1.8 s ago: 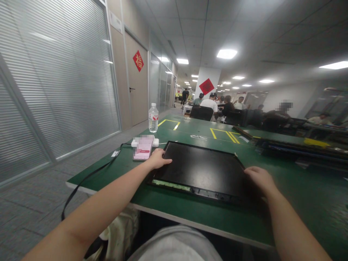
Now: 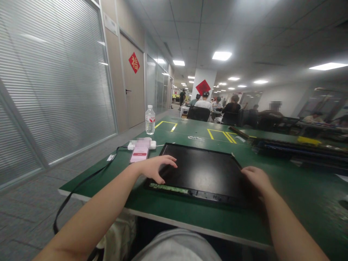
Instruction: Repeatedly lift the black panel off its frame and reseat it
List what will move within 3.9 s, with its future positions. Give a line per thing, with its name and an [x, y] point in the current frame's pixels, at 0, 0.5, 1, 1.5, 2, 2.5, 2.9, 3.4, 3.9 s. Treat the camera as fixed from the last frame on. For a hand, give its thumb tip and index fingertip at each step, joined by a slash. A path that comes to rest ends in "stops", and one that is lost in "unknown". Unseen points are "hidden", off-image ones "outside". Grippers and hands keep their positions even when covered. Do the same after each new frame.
left hand: [163, 184]/[177, 169] [166, 180]/[175, 167] [161, 160]/[164, 157] [158, 160]/[164, 159] [159, 161]/[164, 159] [160, 159]/[166, 152] [163, 155]/[165, 145] [168, 154]/[163, 146] [167, 158]/[168, 150]
right hand: [243, 171]/[241, 173] [243, 170]/[241, 172] [246, 175]/[241, 172] stops

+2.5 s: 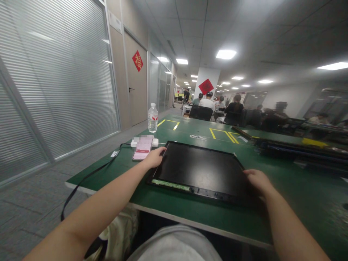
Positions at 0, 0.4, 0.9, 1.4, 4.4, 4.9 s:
black flat panel: [200, 167] [200, 165] [200, 162] [199, 164] [213, 157] [239, 152]
left hand: [162, 157]/[168, 150] [165, 153]/[167, 143] [170, 152]/[165, 144] [169, 156]/[170, 148] [171, 147]/[170, 143] [172, 156]/[171, 150]

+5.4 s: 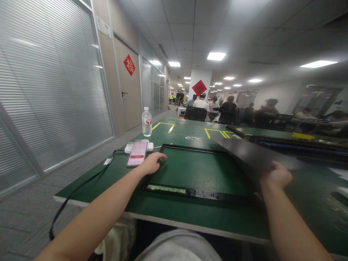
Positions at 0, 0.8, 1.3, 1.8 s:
right hand: [271, 162]/[276, 164] [261, 165]/[268, 164] unknown

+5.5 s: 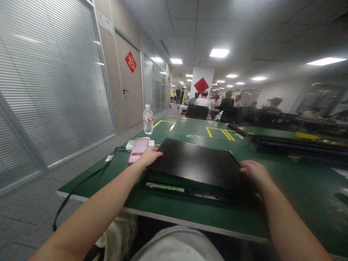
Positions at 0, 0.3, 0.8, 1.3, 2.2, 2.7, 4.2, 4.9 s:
left hand: [163, 155]/[163, 155] [164, 156]/[164, 156] [164, 154]/[165, 152] [164, 155]/[164, 154] [166, 156]/[164, 157] [166, 157]/[164, 157] [162, 155]/[166, 153] [163, 151]/[165, 148]

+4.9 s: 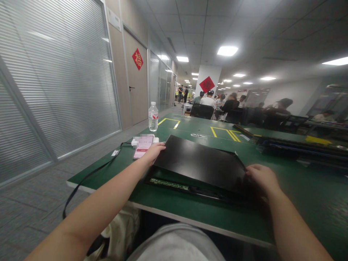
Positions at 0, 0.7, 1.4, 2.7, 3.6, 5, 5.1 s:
left hand: [168, 148]/[169, 145] [171, 152]/[170, 148] [170, 152]/[169, 147] [163, 154]/[165, 156] [165, 155]/[165, 155] stops

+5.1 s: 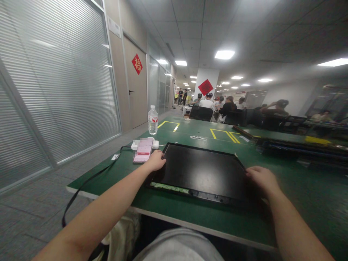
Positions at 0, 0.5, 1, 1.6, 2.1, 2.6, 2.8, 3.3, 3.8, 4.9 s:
left hand: [165, 160]/[166, 160] [166, 162]/[166, 157] [174, 174]/[176, 160] [166, 183]/[177, 164] [163, 186]/[178, 164] [163, 184]/[178, 164] [167, 181]/[176, 164] [165, 161]/[167, 158] [162, 160]/[167, 156] [171, 158]/[171, 151]
right hand: [249, 171]/[246, 172] [249, 171]/[246, 173] [249, 171]/[247, 173] [249, 172]/[247, 172] [249, 171]/[247, 172] [249, 172]/[247, 172] [249, 170]/[246, 172] [251, 169]/[248, 171] [250, 178]/[244, 173] [252, 179]/[244, 173]

